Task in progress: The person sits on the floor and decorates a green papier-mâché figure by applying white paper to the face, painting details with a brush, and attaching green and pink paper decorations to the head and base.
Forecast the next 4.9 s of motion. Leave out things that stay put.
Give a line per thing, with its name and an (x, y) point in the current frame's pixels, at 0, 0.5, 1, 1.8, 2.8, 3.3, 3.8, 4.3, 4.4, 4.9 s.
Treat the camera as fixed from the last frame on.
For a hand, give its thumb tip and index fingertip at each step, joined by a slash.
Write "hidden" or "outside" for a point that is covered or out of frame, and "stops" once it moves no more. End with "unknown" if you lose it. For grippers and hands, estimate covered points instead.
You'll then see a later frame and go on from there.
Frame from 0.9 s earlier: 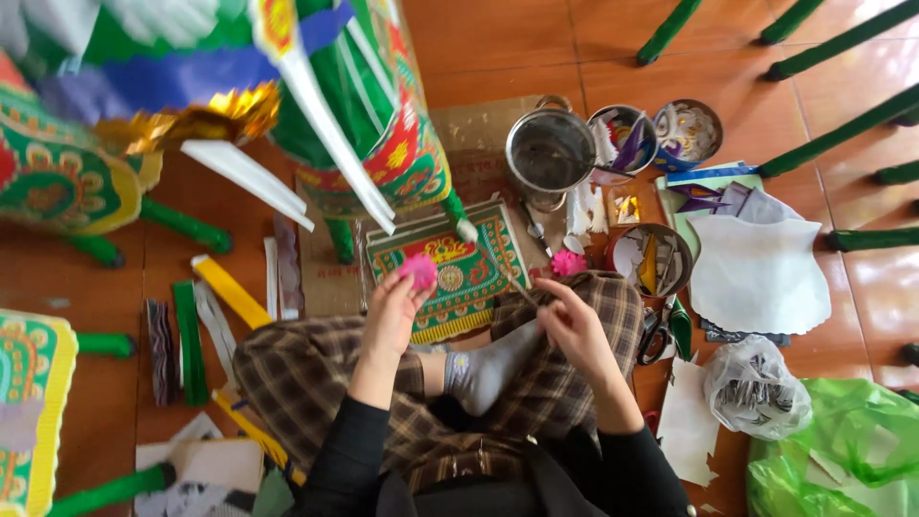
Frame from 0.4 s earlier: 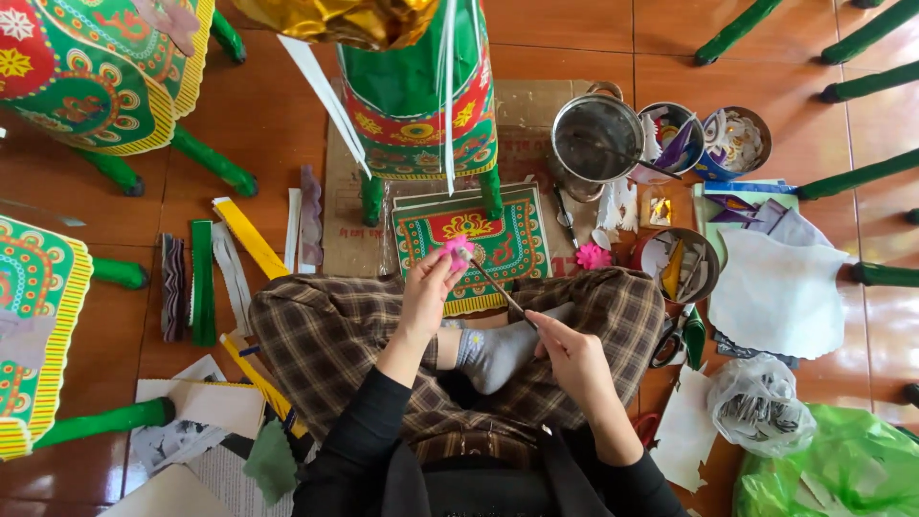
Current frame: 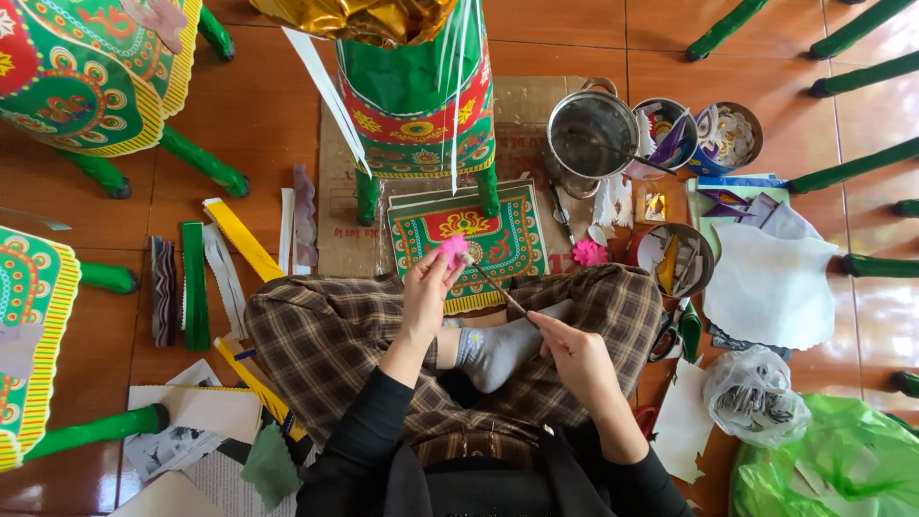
pink paper flower: (454, 248) (454, 252) (447, 247) (447, 270) (450, 277) (452, 280) (456, 281) (461, 262) (467, 258) (487, 259)
thin glue brush: (501, 292) (503, 292) (494, 285) (623, 184) stops
small white paper circle: hidden hidden hidden hidden hidden hidden hidden (535, 223) (517, 237) hidden
left hand: (448, 253)/(454, 238) (445, 256)/(448, 244) (440, 250)/(443, 239) (440, 270)/(443, 261) (445, 275)/(445, 269) (446, 277)/(448, 270) (450, 278)/(454, 272) (451, 259)/(458, 251) (458, 255)/(463, 246) (479, 262)/(489, 253)
right hand: (546, 335)/(531, 317) (542, 327)/(525, 305) (536, 322)/(518, 297) (553, 226)/(553, 227) (554, 223)/(558, 209) (557, 221)/(556, 219) (555, 227)/(558, 227) (533, 229)/(535, 223) (517, 243)/(520, 236) (485, 270)/(491, 265)

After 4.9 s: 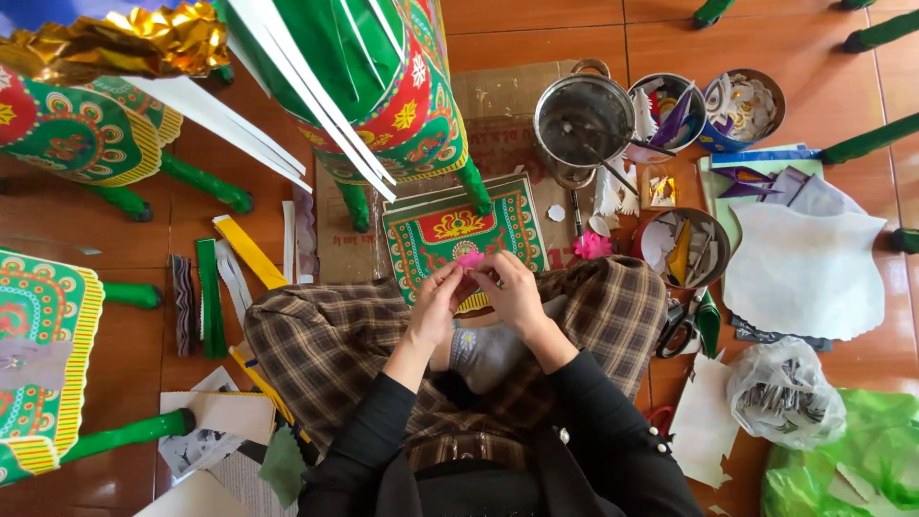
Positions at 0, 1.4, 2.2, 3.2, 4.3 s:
pink paper flower: (471, 261) (467, 263) (452, 275) (453, 278) (433, 240)
thin glue brush: (609, 168) (609, 168) (594, 153) (556, 141) (475, 285)
left hand: (462, 265)/(473, 256) (456, 276)/(463, 275) (449, 274)/(452, 271) (448, 276)/(450, 274) (425, 253)/(432, 235)
right hand: (470, 273)/(475, 268) (471, 272)/(473, 269) (599, 173)/(593, 169) (573, 170)/(565, 157) (540, 317)/(517, 300)

